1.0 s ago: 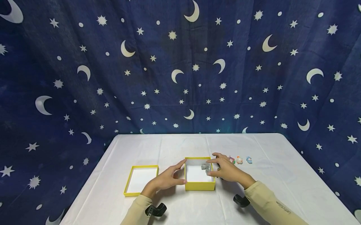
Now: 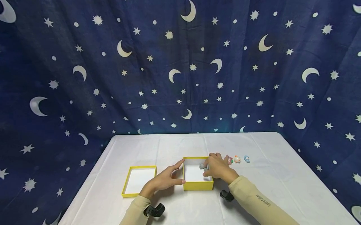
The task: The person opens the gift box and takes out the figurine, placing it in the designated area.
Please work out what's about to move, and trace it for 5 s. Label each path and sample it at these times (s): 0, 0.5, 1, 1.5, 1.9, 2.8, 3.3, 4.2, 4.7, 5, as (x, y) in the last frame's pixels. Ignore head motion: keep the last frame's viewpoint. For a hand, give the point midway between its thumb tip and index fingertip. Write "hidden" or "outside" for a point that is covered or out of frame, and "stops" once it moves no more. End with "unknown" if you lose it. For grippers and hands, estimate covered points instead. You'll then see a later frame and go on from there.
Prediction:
small gray figurine: (206, 171) (205, 170) (204, 170) (204, 170) (204, 170) (204, 170) (203, 168) (209, 156) (216, 156) (220, 156)
right hand: (205, 173) (208, 174) (208, 173) (207, 170) (207, 171) (207, 173) (205, 170) (211, 159) (217, 157) (222, 156)

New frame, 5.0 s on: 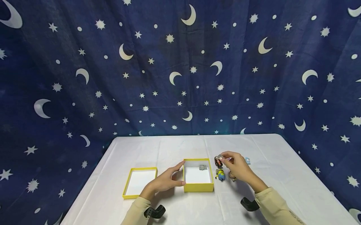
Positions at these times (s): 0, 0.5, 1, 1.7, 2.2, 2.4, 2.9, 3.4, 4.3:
small gray figurine: (221, 157) (229, 157) (236, 161) (240, 168) (241, 174) stops
right hand: (222, 158) (231, 157) (237, 161) (242, 170) (242, 175) (242, 175) (242, 175) (242, 174) (243, 170)

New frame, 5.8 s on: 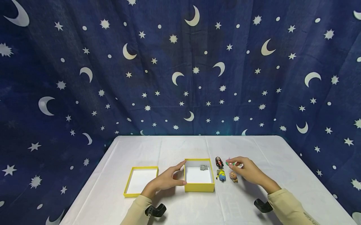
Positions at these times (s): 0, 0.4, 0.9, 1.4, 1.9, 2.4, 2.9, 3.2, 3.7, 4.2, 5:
gray and white figurine: (204, 167) (204, 167) (204, 167) (204, 167) (204, 167) (204, 167) (203, 172) (203, 173) (203, 173) (203, 170) (201, 155)
right hand: (230, 165) (225, 164) (217, 164) (211, 166) (206, 167) (206, 171) (206, 174) (206, 175) (206, 175) (205, 172) (202, 157)

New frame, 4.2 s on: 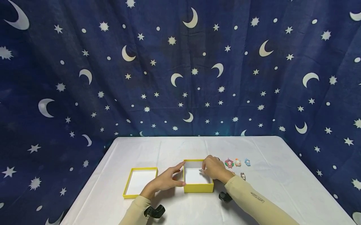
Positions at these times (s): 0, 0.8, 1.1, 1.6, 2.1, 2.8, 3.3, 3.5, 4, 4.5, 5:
gray and white figurine: (202, 171) (200, 156) (202, 155) (206, 155) (213, 157) (224, 158) (234, 158) (241, 160) (252, 165) (254, 173) (252, 176)
right hand: (204, 173) (201, 158) (202, 155) (205, 157) (212, 159) (224, 160) (235, 160) (242, 161) (252, 166) (254, 174) (253, 177)

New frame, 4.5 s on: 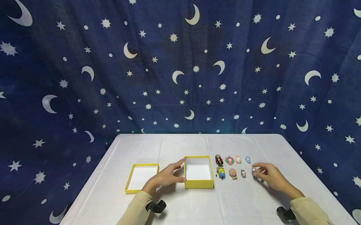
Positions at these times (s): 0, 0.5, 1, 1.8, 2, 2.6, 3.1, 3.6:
right hand: (254, 171) (253, 174) (253, 174) (253, 169) (254, 166) (252, 163) (251, 161) (248, 159)

